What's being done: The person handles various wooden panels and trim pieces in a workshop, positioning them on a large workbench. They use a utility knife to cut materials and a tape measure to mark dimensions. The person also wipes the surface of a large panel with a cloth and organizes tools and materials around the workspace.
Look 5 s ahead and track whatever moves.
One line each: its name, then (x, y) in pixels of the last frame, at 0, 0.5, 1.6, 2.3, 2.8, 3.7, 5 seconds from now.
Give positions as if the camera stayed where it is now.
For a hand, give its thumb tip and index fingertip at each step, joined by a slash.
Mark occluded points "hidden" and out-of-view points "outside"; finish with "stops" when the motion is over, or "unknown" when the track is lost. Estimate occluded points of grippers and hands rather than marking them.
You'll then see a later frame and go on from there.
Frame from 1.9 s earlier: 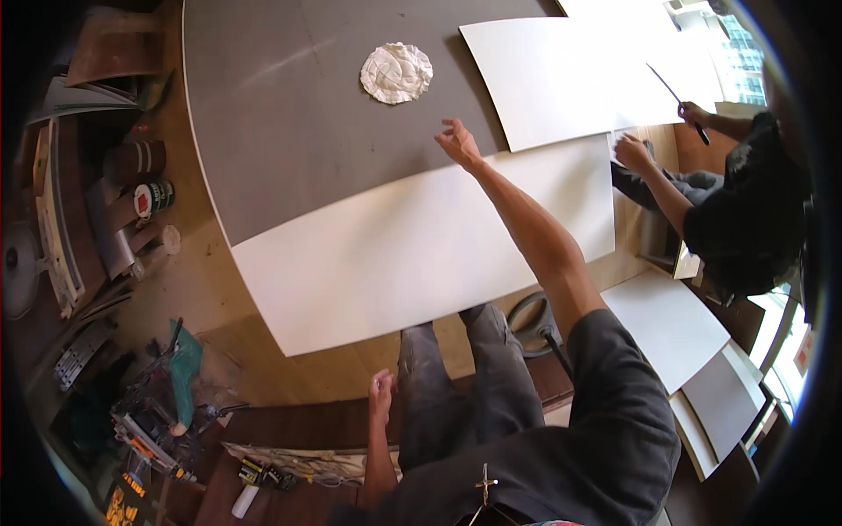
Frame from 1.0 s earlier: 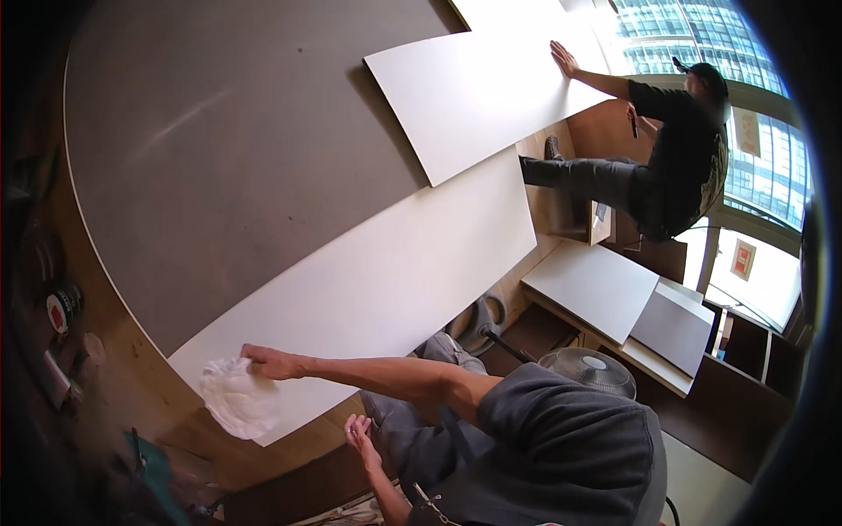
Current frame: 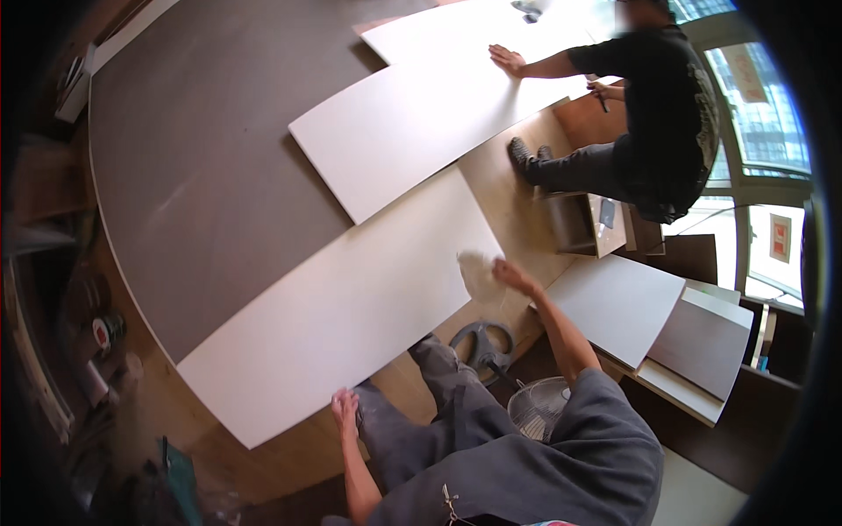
round white cloth: (478, 274) (317, 147) (264, 367) (73, 390) (65, 403) hidden hidden
left hand: (347, 395)/(345, 391) (354, 394)/(354, 392) (312, 498)/(313, 495) (252, 509)/(254, 505) (146, 463)/(147, 461) (52, 279)/(54, 279) (30, 182)/(31, 181)
right hand: (502, 264)/(500, 268) (322, 136)/(316, 139) (251, 402)/(253, 398) (68, 433)/(68, 430) (98, 343)/(101, 341) (87, 169)/(89, 170) unknown

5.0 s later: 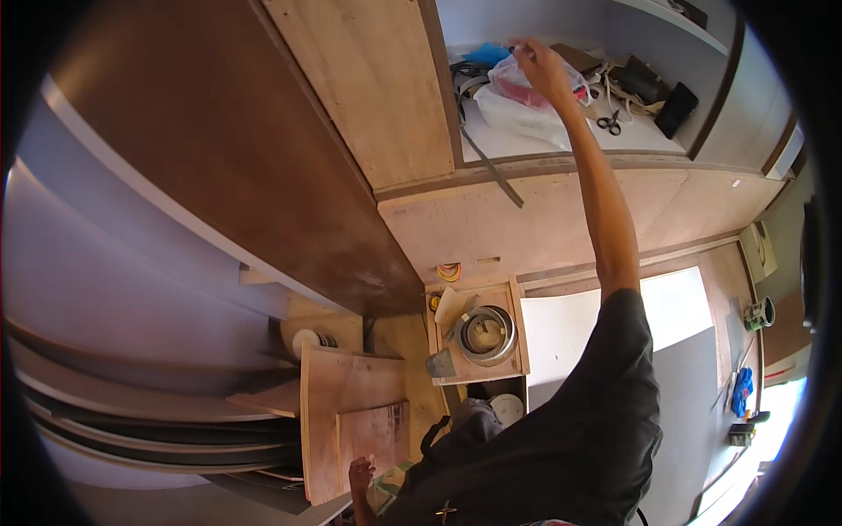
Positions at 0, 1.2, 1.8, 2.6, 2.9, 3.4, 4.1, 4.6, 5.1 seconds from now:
brown cardboard sheet: (576, 58) (582, 44) (729, 175) (649, 434) (637, 409) (569, 422) (560, 405) stops
red oval container: (522, 89) (522, 89) (538, 90) hidden hidden (573, 307) (579, 296) (588, 301) (560, 281)
translucent plastic bag: (529, 79) (541, 84) (532, 78) hidden hidden (569, 316) (576, 301) (583, 312) (557, 321)
tangled bundle of gray straps: (467, 82) (467, 82) (467, 82) (535, 80) (568, 83) (506, 126) (431, 213) (488, 221) (550, 94)
left hand: (366, 462)/(367, 460) (413, 319)/(415, 309) (520, 47)/(521, 40) unknown
right hand: (517, 51)/(514, 42) (603, 45)/(605, 49) (731, 223)/(735, 226) (628, 472)/(630, 471) (658, 383)/(663, 374) (589, 427)/(582, 427) (566, 324)/(595, 317) (569, 338)/(569, 329) (557, 334)/(549, 325)

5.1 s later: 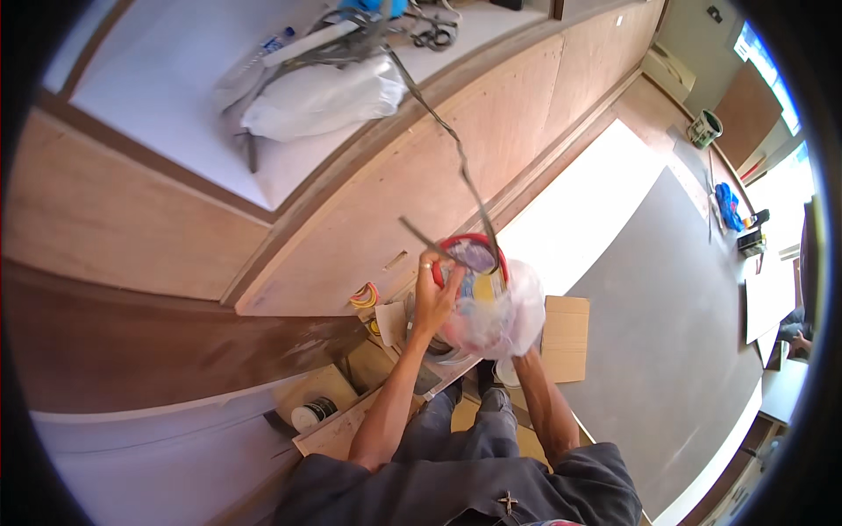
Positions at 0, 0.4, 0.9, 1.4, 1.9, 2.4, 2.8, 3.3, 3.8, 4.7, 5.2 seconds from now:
red oval container: (471, 271) (455, 281) (530, 254) (319, 50) (289, 65) (255, 68) (281, 66) (282, 69) (289, 70) stops
translucent plastic bag: (497, 312) (479, 333) (553, 302) (364, 52) (292, 58) (338, 55) (477, 238) stops
tangled bundle of gray straps: (329, 53) (329, 53) (375, 33) outside outside outside outside (624, 64) (619, 169) (628, 362) (589, 422)
crumpled blue plastic bag: (375, 5) (375, 5) (375, 5) outside outside outside outside (581, 64) (584, 143) (402, 291) (410, 295)
short white edge strip: (311, 42) (311, 42) hidden hidden hidden hidden outside (621, 69) (618, 167) (400, 256) (435, 271)
left hand: (456, 269)/(451, 255) (445, 219)/(432, 194) (354, 40)/(342, 21) outside outside (337, 42)/(309, 4) (305, 63)/(285, 39) (281, 67)/(270, 62) (354, 108)/(333, 81) (399, 287)/(392, 282) (466, 314)/(467, 294)
right hand: (512, 295)/(499, 287) (519, 279)/(520, 257) (572, 267)/(565, 249) (378, 25)/(371, 42) outside outside outside (624, 7)/(607, 5) (622, 110)/(608, 105) (655, 333)/(646, 336) (604, 396)/(602, 401)

